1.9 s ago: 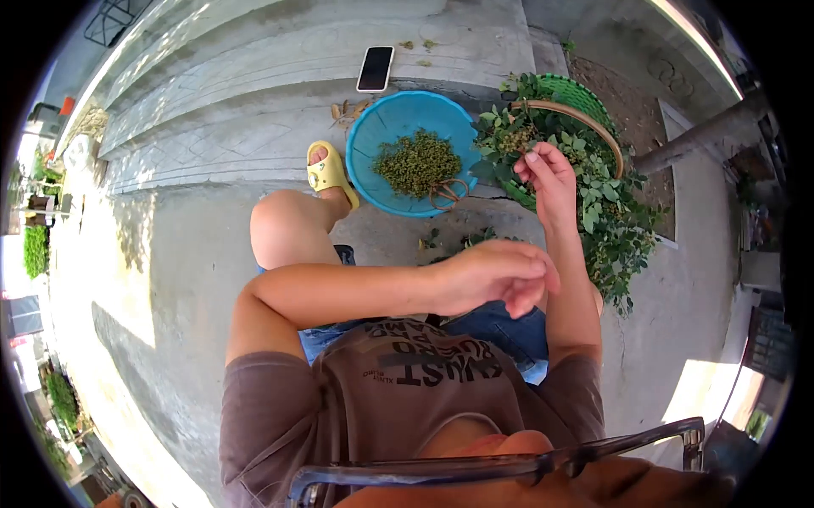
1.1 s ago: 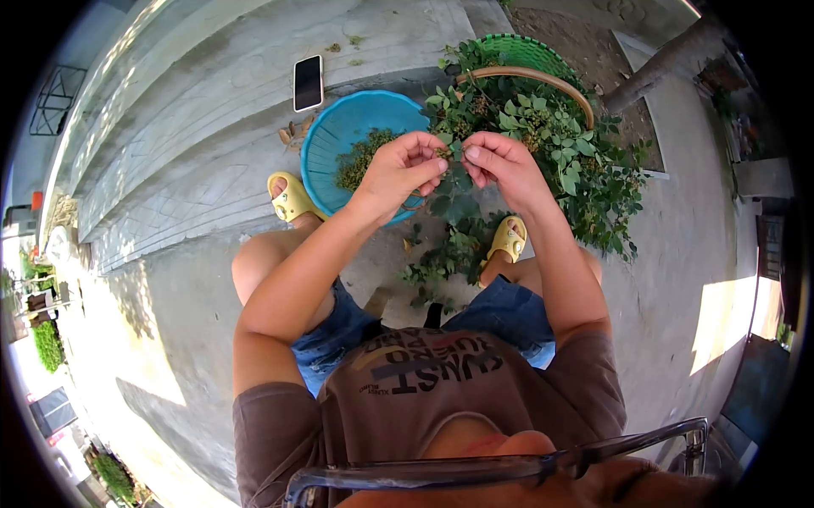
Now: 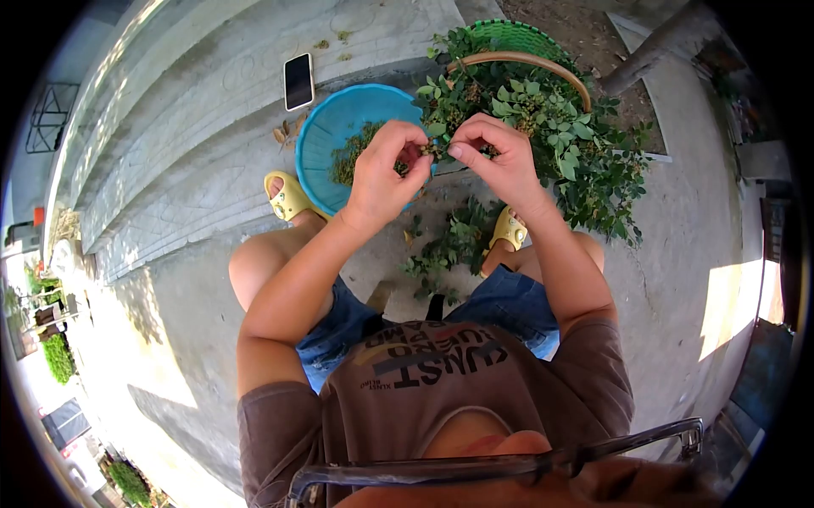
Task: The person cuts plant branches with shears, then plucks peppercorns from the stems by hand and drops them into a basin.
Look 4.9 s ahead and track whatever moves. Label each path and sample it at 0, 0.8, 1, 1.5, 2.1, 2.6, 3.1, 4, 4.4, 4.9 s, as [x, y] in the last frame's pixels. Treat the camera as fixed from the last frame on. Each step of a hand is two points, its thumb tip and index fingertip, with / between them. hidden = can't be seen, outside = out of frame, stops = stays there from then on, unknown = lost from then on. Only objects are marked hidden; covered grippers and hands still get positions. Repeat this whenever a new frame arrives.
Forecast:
leafy peppercorn sprig: [438, 147] [443, 172] [447, 186] [449, 194] [446, 193] [447, 189] [453, 185] [450, 189] stops
left hand: [427, 158]/[423, 140] [433, 166]/[429, 152] [431, 167]/[426, 157] [430, 178]/[432, 169] [427, 175]/[428, 169] [421, 164]/[431, 162] [438, 165]/[438, 160] [435, 173]/[437, 168] [437, 177]/[440, 169] [438, 179]/[441, 175]
right hand: [454, 151]/[459, 144] [449, 153]/[455, 149] [451, 155]/[455, 151] [449, 162]/[452, 165] [445, 164]/[447, 164] [455, 157]/[456, 159] [453, 158]/[459, 157] [451, 157]/[457, 165] stops

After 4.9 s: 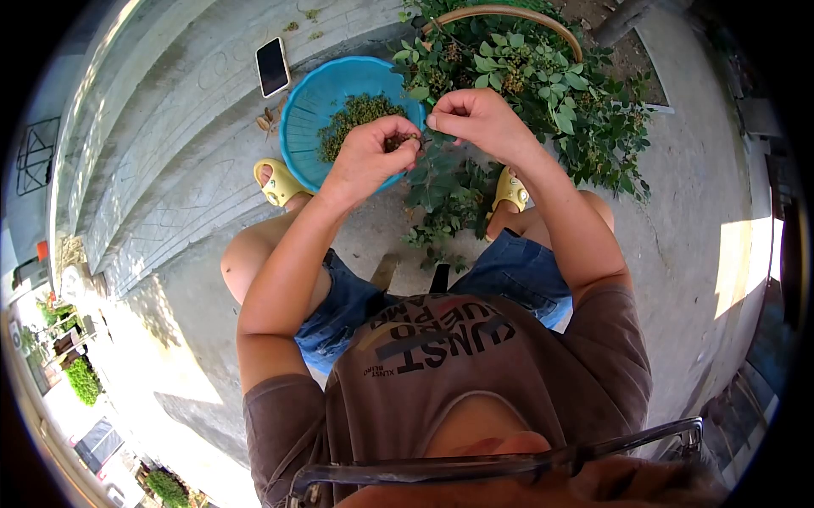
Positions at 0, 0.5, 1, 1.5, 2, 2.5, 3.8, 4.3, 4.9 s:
leafy peppercorn sprig: hidden hidden hidden hidden hidden hidden hidden [498, 111] [441, 111]
left hand: [417, 145]/[420, 141] [418, 144]/[424, 142] [418, 139]/[420, 139] [408, 104]/[410, 107] [307, 17]/[299, 20] [460, 35]/[461, 38] [547, 192]/[545, 172] [465, 134]/[468, 126] [422, 126]/[412, 112]
right hand: [428, 121]/[436, 129] [436, 111]/[435, 118] [437, 112]/[439, 121] [447, 115]/[455, 111] [453, 158]/[451, 156] [550, 58]/[547, 53] [646, 72]/[644, 70] [515, 107]/[503, 101] [462, 121]/[464, 122]

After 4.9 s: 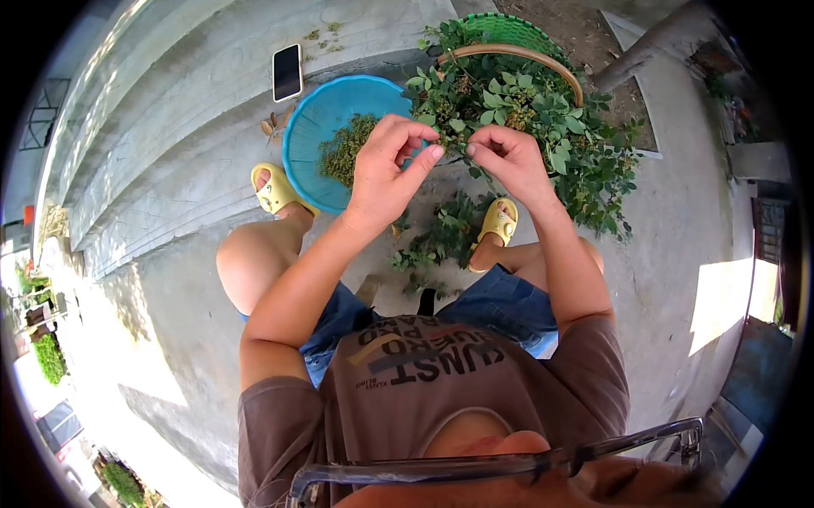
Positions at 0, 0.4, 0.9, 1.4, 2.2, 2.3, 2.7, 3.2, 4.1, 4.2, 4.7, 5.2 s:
leafy peppercorn sprig: [454, 140] [451, 148] [453, 152] [447, 165] [461, 165] [462, 164] [452, 162] [448, 164] [456, 162] [455, 164] [447, 166] [452, 154]
small green peppercorn cluster: hidden hidden hidden hidden [440, 162] [439, 160] [431, 157] [425, 158] [428, 153] [426, 153] [425, 156] [445, 174]
left hand: [437, 151]/[429, 137] [442, 158]/[438, 143] [437, 153]/[439, 143] [428, 153]/[427, 145] [392, 135]/[395, 126] [376, 130]/[377, 116] [444, 173]/[439, 133] [431, 164]/[430, 148] [432, 164]/[428, 142] [430, 161]/[426, 143] [426, 161]/[424, 148] [438, 168]/[445, 160]
right hand: [470, 151]/[472, 152] [464, 159]/[470, 157] [461, 156]/[467, 156] [449, 155]/[451, 160] [474, 157]/[461, 151] [475, 157]/[461, 149] [462, 158]/[459, 158] [460, 159]/[460, 162] [462, 152]/[456, 155] [460, 152]/[454, 155] [456, 153]/[455, 159] [461, 144]/[458, 147]

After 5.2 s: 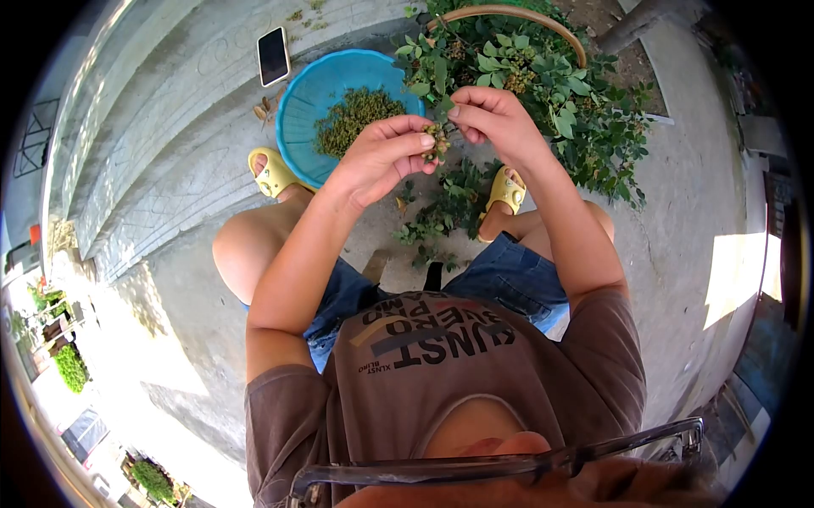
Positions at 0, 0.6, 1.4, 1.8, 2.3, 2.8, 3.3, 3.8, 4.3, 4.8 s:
leafy peppercorn sprig: [441, 122] [447, 123] [449, 120] [453, 131] [452, 130] [447, 121] [440, 112] [484, 99] [556, 111] hidden
small green peppercorn cluster: [435, 144] [437, 153] [423, 161] [416, 169] hidden hidden hidden [403, 136] hidden hidden
left hand: [427, 137]/[434, 129] [432, 136]/[444, 135] [424, 131]/[443, 127] [438, 141]/[443, 134] [442, 144]/[440, 137] [443, 147]/[442, 138] [429, 136]/[431, 130] [405, 122]/[405, 118] [376, 104]/[372, 95] [443, 114]/[449, 109]
right hand: [450, 110]/[448, 114] [456, 117]/[459, 122] [460, 110]/[459, 115] [457, 110]/[452, 115] [453, 112]/[450, 116] [454, 114]/[455, 119] [450, 113]/[451, 120] [493, 116]/[490, 117] [539, 81]/[538, 76] [524, 57]/[523, 51]

